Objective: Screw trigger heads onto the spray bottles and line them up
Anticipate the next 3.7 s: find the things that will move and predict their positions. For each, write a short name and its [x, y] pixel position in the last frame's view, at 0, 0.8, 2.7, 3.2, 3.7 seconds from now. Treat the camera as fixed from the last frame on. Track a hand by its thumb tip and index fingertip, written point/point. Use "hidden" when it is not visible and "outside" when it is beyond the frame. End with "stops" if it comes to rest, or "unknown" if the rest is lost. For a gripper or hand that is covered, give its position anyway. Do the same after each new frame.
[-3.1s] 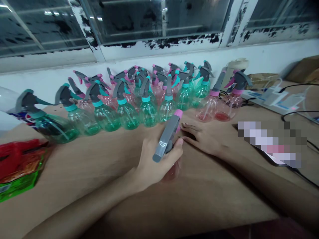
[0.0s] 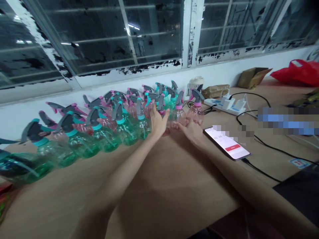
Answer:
pink spray bottle with grey trigger: [161, 118] [159, 124] stops
pink spray bottle with grey trigger: [178, 113] [180, 142] [122, 179] [115, 181] [116, 179]
left hand: [169, 110]/[158, 101] [156, 179]/[151, 158] [136, 164]/[139, 165] [138, 163]/[134, 170] [139, 163]/[144, 163]
right hand: [176, 122]/[187, 118] [178, 154]/[191, 143] [153, 152]/[156, 158] stops

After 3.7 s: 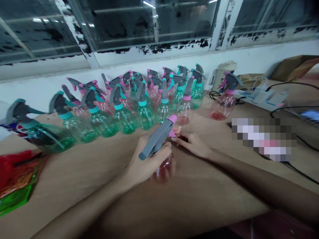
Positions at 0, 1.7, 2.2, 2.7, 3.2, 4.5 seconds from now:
left hand: [168, 145]/[173, 146] [178, 145]/[177, 144] unknown
right hand: [174, 139]/[175, 143] [174, 141]/[174, 143] [174, 141]/[174, 143] [174, 143]/[174, 144] [173, 145]/[174, 144] [178, 152]/[172, 146]

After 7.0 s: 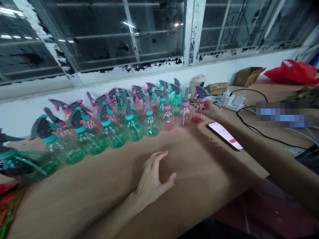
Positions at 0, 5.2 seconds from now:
pink spray bottle with grey trigger: [200, 108] [112, 152]
left hand: [172, 174]/[169, 154] [145, 146]/[145, 138]
right hand: [196, 109]/[202, 104] [158, 156]/[153, 150]

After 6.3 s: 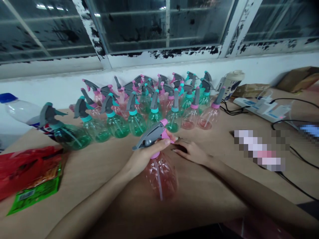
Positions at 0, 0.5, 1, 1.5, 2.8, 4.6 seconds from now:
pink spray bottle with grey trigger: [159, 167] [159, 170] [158, 165] [156, 163] [232, 133] [233, 115]
green spray bottle with grey trigger: [66, 133] [66, 133] [66, 133] [66, 133] [66, 133] [64, 141]
left hand: [169, 141]/[173, 140] [160, 132]/[171, 128] [161, 136]/[167, 136] [161, 137]/[169, 137] [179, 177]/[167, 153] [68, 131]/[58, 129]
right hand: [176, 151]/[171, 144] [175, 151]/[170, 144] [174, 151]/[170, 145] [174, 151]/[170, 145] [226, 136]/[231, 128] [223, 207]/[219, 192]

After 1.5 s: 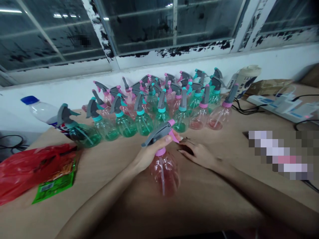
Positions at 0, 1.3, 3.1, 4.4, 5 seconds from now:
pink spray bottle with grey trigger: [164, 164] [247, 133] [248, 114] stops
green spray bottle with grey trigger: [80, 131] [80, 131] [78, 139] [203, 220] [188, 235]
left hand: [170, 137]/[177, 137] [188, 179]/[174, 154] [81, 130]/[73, 127] [188, 176]/[189, 154] [175, 168]/[173, 166]
right hand: [182, 152]/[178, 145] [239, 137]/[245, 128] [237, 214]/[231, 197] [174, 223]/[175, 174] [211, 195]/[205, 179]

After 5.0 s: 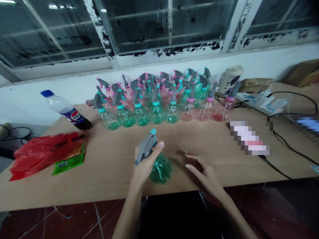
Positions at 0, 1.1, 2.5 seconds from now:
green spray bottle with grey trigger: [157, 163] [147, 166] [146, 164]
left hand: [160, 143]/[159, 143] [155, 142]/[155, 140] [166, 153]/[164, 141]

